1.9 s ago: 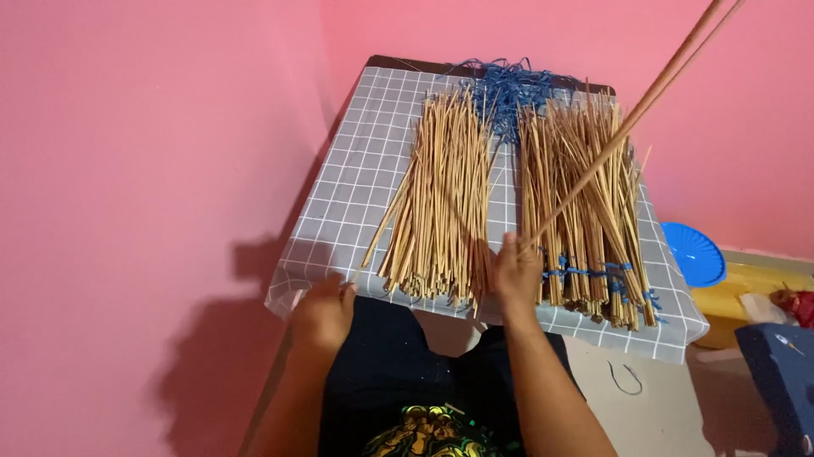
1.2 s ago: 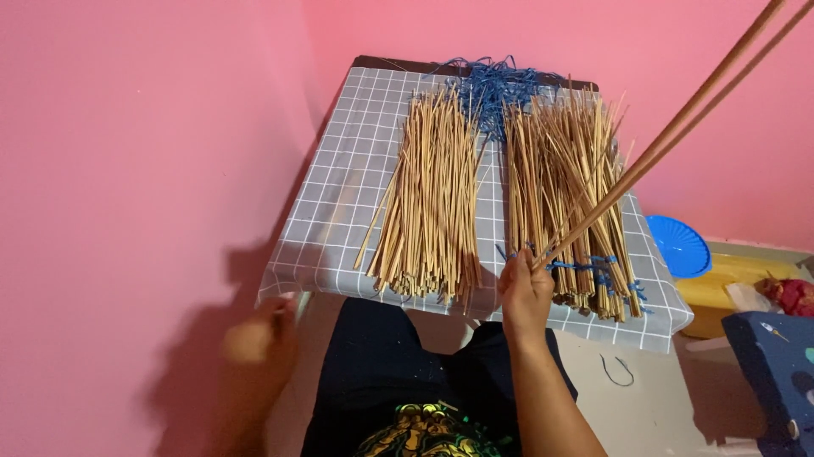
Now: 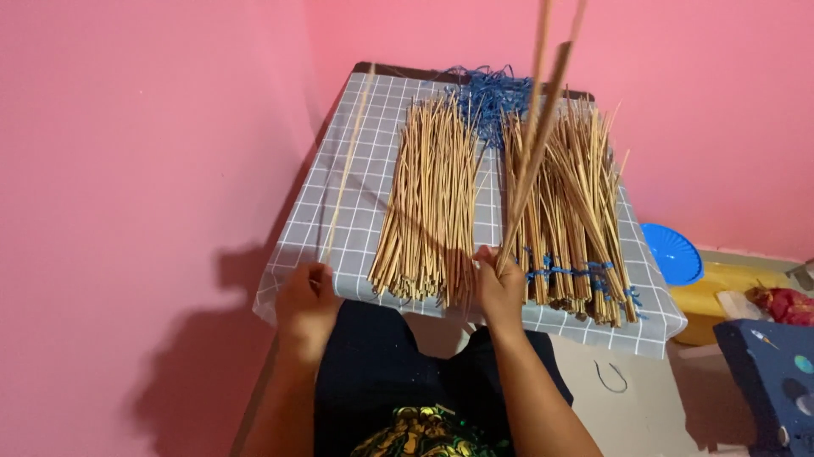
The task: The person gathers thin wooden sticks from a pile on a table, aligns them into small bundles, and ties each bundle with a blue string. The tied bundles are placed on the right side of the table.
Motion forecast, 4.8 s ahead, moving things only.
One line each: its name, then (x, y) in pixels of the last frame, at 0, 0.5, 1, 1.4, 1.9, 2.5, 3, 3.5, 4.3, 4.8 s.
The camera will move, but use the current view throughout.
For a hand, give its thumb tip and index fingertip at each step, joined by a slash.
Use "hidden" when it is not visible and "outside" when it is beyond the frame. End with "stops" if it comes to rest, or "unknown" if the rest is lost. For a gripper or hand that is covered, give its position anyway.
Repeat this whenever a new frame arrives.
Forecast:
bundle of thin wooden sticks: (534, 152) (626, 130) (528, 144) (542, 147) (542, 164) (535, 160) (499, 165) (545, 148) (590, 144) (568, 146)
left hand: (328, 272)/(325, 276) (368, 257)/(365, 261) (366, 256)/(362, 258) (314, 257)/(309, 253) (382, 282)/(390, 278) (395, 283)/(401, 282) (429, 294)/(434, 287) (402, 287)/(406, 281) (357, 261)/(352, 259) (360, 259)/(356, 252)
right hand: (477, 262)/(470, 264) (516, 231)/(497, 237) (490, 244)/(478, 266) (497, 239)/(482, 259) (439, 269)/(427, 261) (481, 240)/(476, 268) (435, 267)/(428, 285) (481, 244)/(478, 263) (497, 234)/(489, 243) (486, 241)/(477, 256)

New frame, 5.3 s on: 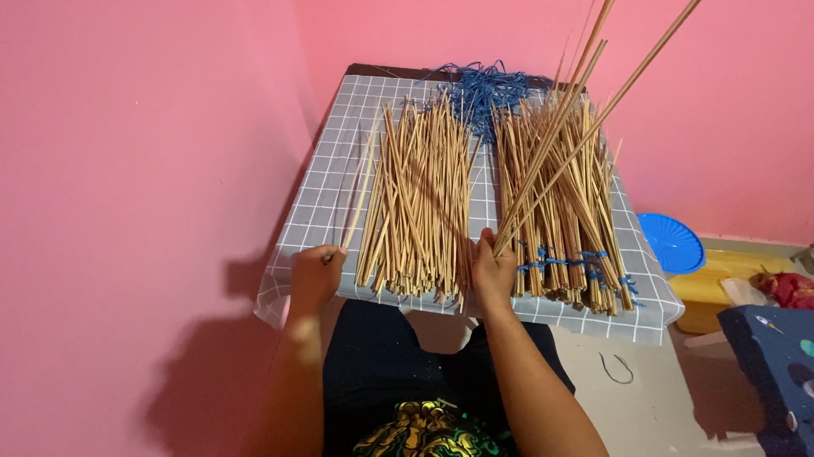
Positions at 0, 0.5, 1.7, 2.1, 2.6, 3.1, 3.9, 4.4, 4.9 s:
bundle of thin wooden sticks: (560, 137) (575, 139) (625, 168) (514, 141) (317, 194) (316, 202) (318, 247) (299, 215) (358, 179)
left hand: (345, 253)/(344, 249) (353, 251)/(357, 250) (438, 292)/(433, 273) (439, 291)/(426, 264) (390, 239)/(401, 260) (398, 248)/(406, 276) (409, 266)/(414, 308) (417, 280)/(421, 325) (450, 273)/(449, 272)
right hand: (479, 234)/(470, 252) (478, 245)/(467, 259) (463, 238)/(449, 256) (473, 246)/(471, 271) (416, 318)/(417, 321) (429, 320)/(427, 321) (461, 311)/(455, 288) (437, 334)/(426, 346) (453, 260)/(436, 252)

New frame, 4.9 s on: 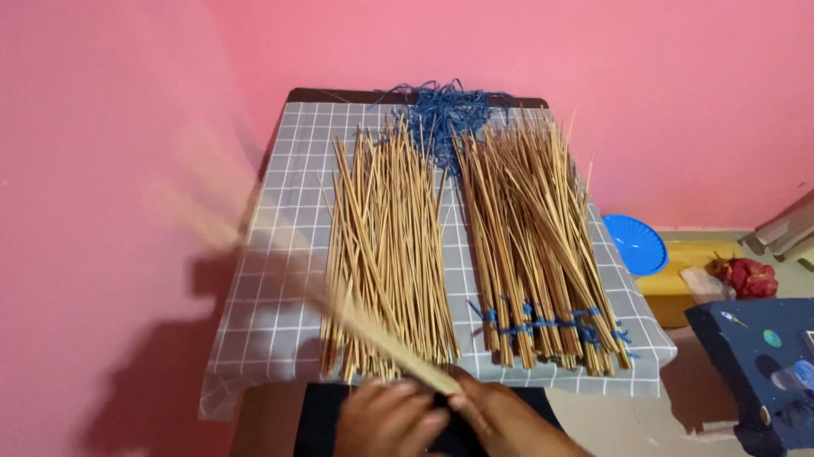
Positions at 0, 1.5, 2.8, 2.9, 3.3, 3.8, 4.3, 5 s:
bundle of thin wooden sticks: (318, 294) (341, 364) outside outside outside outside outside outside
blue string: hidden (455, 174) outside outside outside outside outside outside
left hand: (445, 427)/(442, 416) (412, 331)/(408, 315) outside outside outside outside/(421, 451) outside outside
right hand: (446, 399)/(423, 381) (465, 175)/(450, 175) outside outside outside outside outside outside

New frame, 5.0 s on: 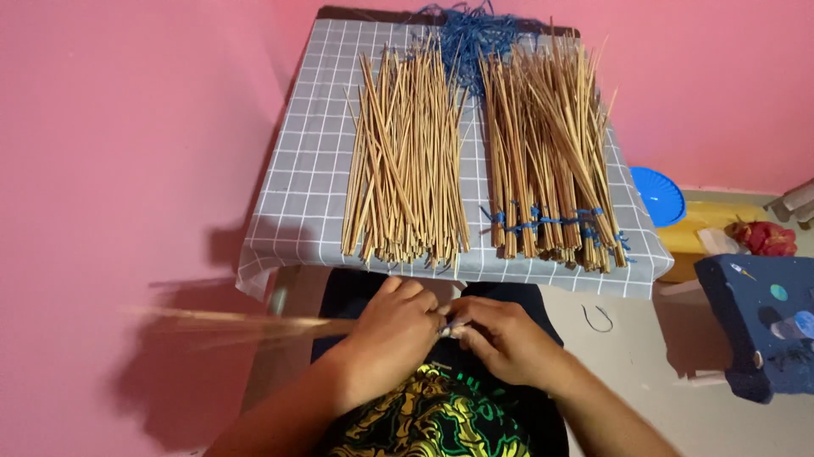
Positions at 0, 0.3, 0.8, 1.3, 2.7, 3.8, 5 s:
bundle of thin wooden sticks: (312, 328) (364, 187) (353, 172) (363, 164) (452, 203) stops
blue string: (446, 328) (476, 306) (468, 304) (470, 301) (462, 271) (458, 269) (462, 276)
left hand: (438, 332)/(439, 326) (476, 304)/(478, 295) (460, 302)/(446, 284) (462, 303)/(468, 301) (462, 282)/(464, 278) (451, 278)/(445, 267) (460, 277)/(469, 265)
right hand: (452, 332)/(450, 334) (489, 301)/(485, 300) (487, 311)/(484, 307) (473, 317)/(471, 311) (467, 274)/(465, 274) (462, 272)/(458, 268) (466, 278)/(462, 277)

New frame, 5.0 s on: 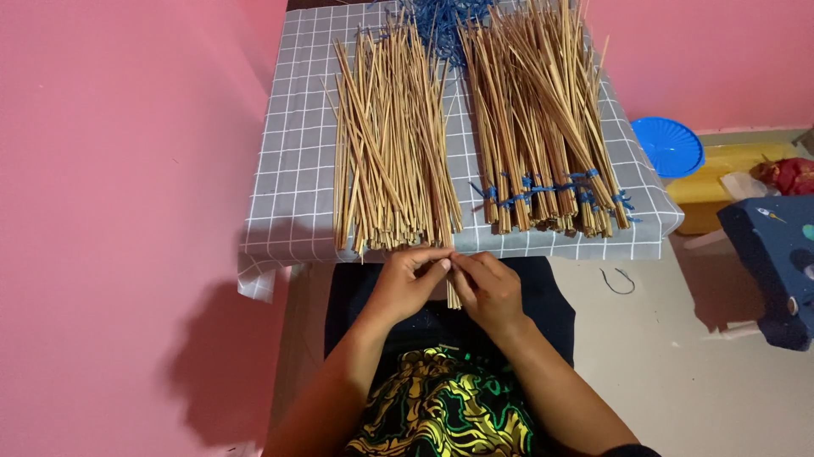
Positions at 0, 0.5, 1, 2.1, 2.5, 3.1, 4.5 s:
bundle of thin wooden sticks: (432, 190) (440, 192) (444, 198) (565, 37) (532, 111) (487, 128) hidden
blue string: (452, 260) (460, 263) (452, 276) (507, 208) (526, 184) (500, 203) hidden
bundle of thin wooden sticks: hidden hidden hidden hidden hidden (326, 129) (474, 88)
left hand: (449, 261)/(457, 248) (434, 264)/(439, 262) (441, 278)/(447, 272) (394, 306)/(399, 305) (352, 250)/(353, 244) (328, 203)/(328, 204) (423, 260)/(439, 257)
right hand: (455, 261)/(451, 261) (485, 260)/(483, 264) (454, 276)/(449, 257) (549, 160)/(557, 122) (520, 197)/(529, 176) (484, 247)/(493, 224) (429, 238)/(411, 240)

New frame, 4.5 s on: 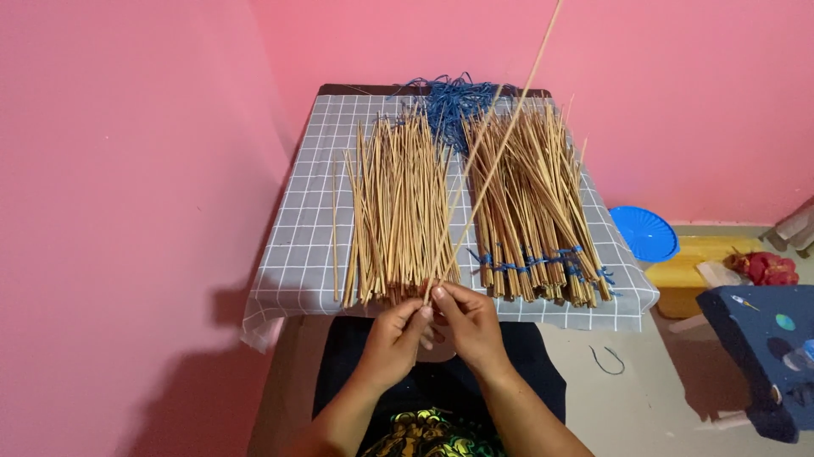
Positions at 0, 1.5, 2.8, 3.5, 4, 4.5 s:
bundle of thin wooden sticks: (481, 171) (504, 151) (496, 162) (467, 173) (510, 156) (533, 146)
left hand: (430, 311)/(444, 310) (327, 293)/(324, 290) (346, 282)/(344, 285) (414, 320)/(422, 314) (337, 288)/(330, 303) (311, 292)/(312, 304)
right hand: (437, 291)/(421, 292) (445, 263)/(446, 257) (482, 265)/(465, 267) (433, 283)/(422, 276) (458, 246)/(449, 268) (464, 252)/(454, 276)

